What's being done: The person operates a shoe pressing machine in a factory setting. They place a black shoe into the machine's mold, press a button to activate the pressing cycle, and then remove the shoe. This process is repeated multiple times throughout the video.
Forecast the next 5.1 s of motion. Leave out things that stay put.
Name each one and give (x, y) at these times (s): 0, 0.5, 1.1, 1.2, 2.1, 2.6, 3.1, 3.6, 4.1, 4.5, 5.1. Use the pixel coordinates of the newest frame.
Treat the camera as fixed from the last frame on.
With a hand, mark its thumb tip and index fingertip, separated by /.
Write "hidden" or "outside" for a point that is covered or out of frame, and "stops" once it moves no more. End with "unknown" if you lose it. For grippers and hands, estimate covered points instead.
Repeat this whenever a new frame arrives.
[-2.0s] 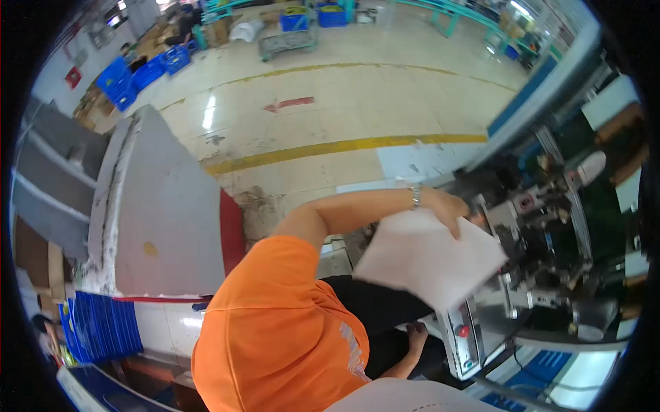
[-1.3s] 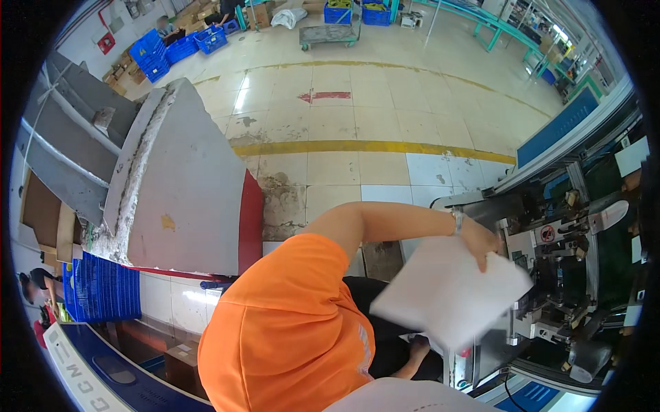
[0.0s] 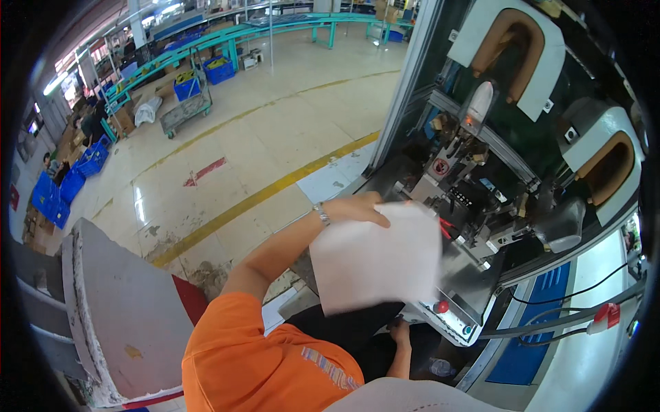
white paper sheet: (376, 257) (376, 246) (377, 257) (390, 250) (380, 275) (377, 272) (374, 294) (483, 382) (506, 364) (494, 384) (510, 358)
left hand: (382, 225)/(380, 210) (384, 222)/(392, 215) (383, 221)/(382, 209) (387, 216)/(388, 211) (378, 233)/(377, 220) (375, 226)/(373, 215) (373, 256)/(370, 241) (403, 304)/(413, 297) (366, 337)/(370, 334) (368, 337)/(372, 335) (373, 335)/(375, 334)
right hand: (390, 321)/(392, 313) (387, 319)/(391, 311) (388, 323)/(390, 322) (386, 323)/(389, 320) (383, 318)/(385, 312) (381, 320)/(382, 319) (411, 312)/(404, 305) (479, 411)/(479, 409) (491, 392)/(492, 392) (474, 411)/outside (500, 376)/(495, 378)

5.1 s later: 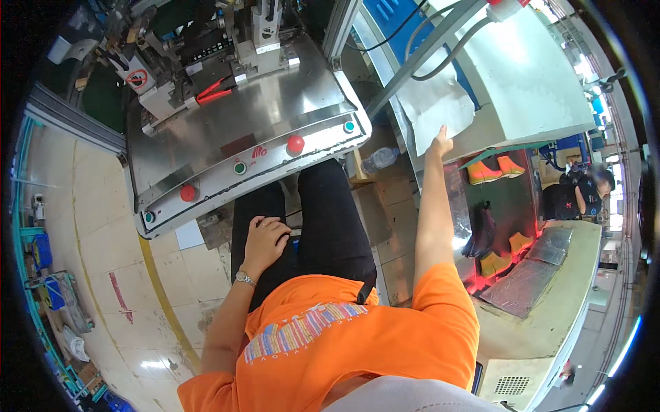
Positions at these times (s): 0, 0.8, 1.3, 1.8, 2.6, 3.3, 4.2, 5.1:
black leather boot upper: (483, 229) (483, 229) (483, 229) (483, 229) (483, 229) (483, 229) (483, 229) (486, 215)
left hand: (287, 236)/(288, 233) (287, 236)/(287, 233) (286, 237)/(287, 233) (287, 236)/(287, 233) (292, 223)/(294, 217) (291, 192)/(294, 187) (287, 190)/(292, 185) (285, 192)/(289, 188)
right hand: (445, 126)/(442, 130) (435, 136)/(434, 137) (437, 133)/(434, 141) (427, 134)/(433, 134) (369, 163)/(371, 158) (295, 194)/(296, 191) (288, 192)/(291, 181) (484, 228)/(487, 245)

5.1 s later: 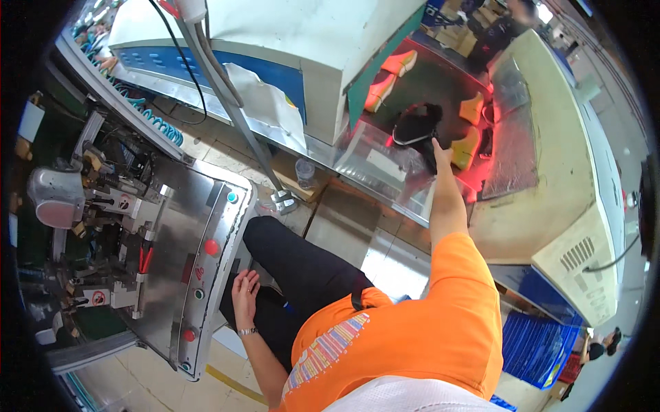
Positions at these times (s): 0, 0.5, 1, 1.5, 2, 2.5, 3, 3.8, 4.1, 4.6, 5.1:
black leather boot upper: (417, 129) (406, 130) (402, 116) (421, 185) (208, 271) (171, 286) (164, 325) (209, 408) outside outside outside
black leather boot upper: (417, 129) (406, 131) (402, 116) (421, 185) (209, 270) (171, 282) (160, 295) (137, 322) stops
left hand: (244, 280)/(245, 272) (217, 329)/(219, 324) (225, 337)/(224, 334) (234, 322)/(234, 315) (239, 350)/(233, 344) (228, 364)/(222, 360) (145, 335)/(144, 317) (186, 388)/(188, 385) (184, 393)/(188, 396) outside/(172, 403) (182, 408)/(185, 391)
right hand: (427, 140)/(445, 147) (421, 130)/(432, 136) (422, 120)/(427, 125) (442, 160)/(438, 158) (193, 235)/(196, 227) (149, 268)/(146, 265) (165, 324)/(163, 321) (187, 385)/(187, 370) (186, 392)/(185, 379) (154, 401)/(154, 379) (159, 394)/(158, 377)

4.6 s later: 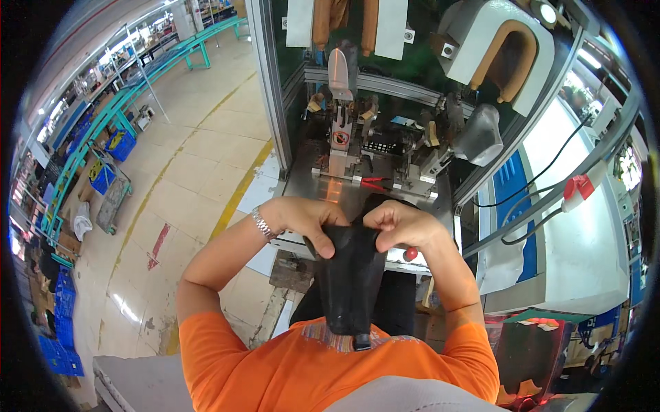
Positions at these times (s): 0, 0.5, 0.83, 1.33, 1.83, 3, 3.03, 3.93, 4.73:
black leather boot upper: (350, 278) (360, 285) (387, 254) (384, 213) (384, 221) (383, 224) (381, 223) (347, 195) (356, 84)
left hand: (334, 256)/(343, 253) (347, 266)/(353, 265) (370, 213)/(385, 219) (368, 197)/(372, 202) (373, 207)/(377, 203) (364, 205)/(364, 210) (361, 204)/(361, 209) (314, 151)/(318, 154) (324, 59)/(328, 57)
right hand: (379, 249)/(384, 244) (384, 253)/(383, 247) (395, 202)/(377, 200) (432, 204)/(427, 201) (400, 220)/(402, 215) (399, 230)/(403, 225) (397, 230)/(401, 225) (374, 159)/(373, 154) (371, 55)/(379, 50)

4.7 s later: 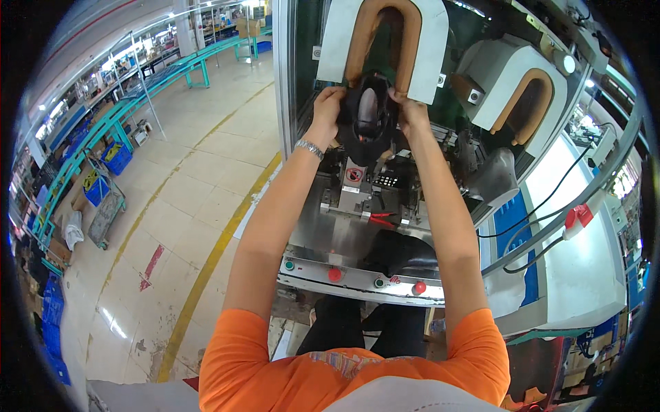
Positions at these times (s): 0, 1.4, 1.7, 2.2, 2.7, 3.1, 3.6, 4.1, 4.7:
black leather boot upper: (368, 118) (373, 105) (365, 107) (367, 107) (367, 109) (370, 108) (370, 122) stops
black leather boot upper: (402, 252) (402, 252) (402, 252) (402, 252) (402, 252) (402, 252) (402, 252) (402, 252) (418, 263)
left hand: (342, 92)/(346, 90) (361, 164)/(372, 138) (357, 167)/(367, 139) (361, 170)/(373, 142) (359, 170)/(371, 142) (363, 169)/(371, 142) (291, 225)/(284, 209) (280, 267)/(267, 258) (321, 264)/(322, 253)
right hand: (390, 91)/(397, 86) (367, 155)/(360, 156) (362, 156)/(357, 159) (362, 158)/(357, 162) (363, 159)/(360, 164) (365, 160)/(360, 162) (389, 205)/(383, 202) (438, 241)/(437, 238) (403, 245)/(408, 244)

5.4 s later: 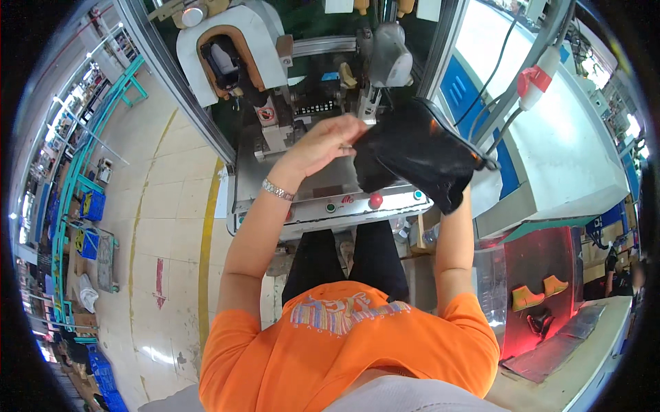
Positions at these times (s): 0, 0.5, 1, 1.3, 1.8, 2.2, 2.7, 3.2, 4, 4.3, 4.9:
black leather boot upper: (423, 154) (391, 56) (386, 70) (394, 75) (393, 61) (387, 61) (383, 66) (386, 62) (399, 65) (393, 70) (387, 68)
left hand: (359, 130)/(366, 132) (352, 36)/(356, 39) (352, 54)/(359, 55) (368, 120)/(368, 117) (409, 135)/(411, 96) (395, 136)/(401, 102) (393, 142)/(396, 107) (394, 140)/(400, 104) (388, 140)/(399, 107) (394, 139)/(401, 106) (393, 191)/(403, 170)
right hand: (437, 117)/(427, 116) (416, 34)/(411, 31) (411, 45)/(407, 43) (408, 117)/(389, 111) (385, 116)/(372, 117) (382, 109)/(370, 109) (381, 114)/(371, 114) (383, 108)/(374, 107) (394, 115)/(388, 112) (387, 113)/(383, 111) (401, 133)/(404, 130)

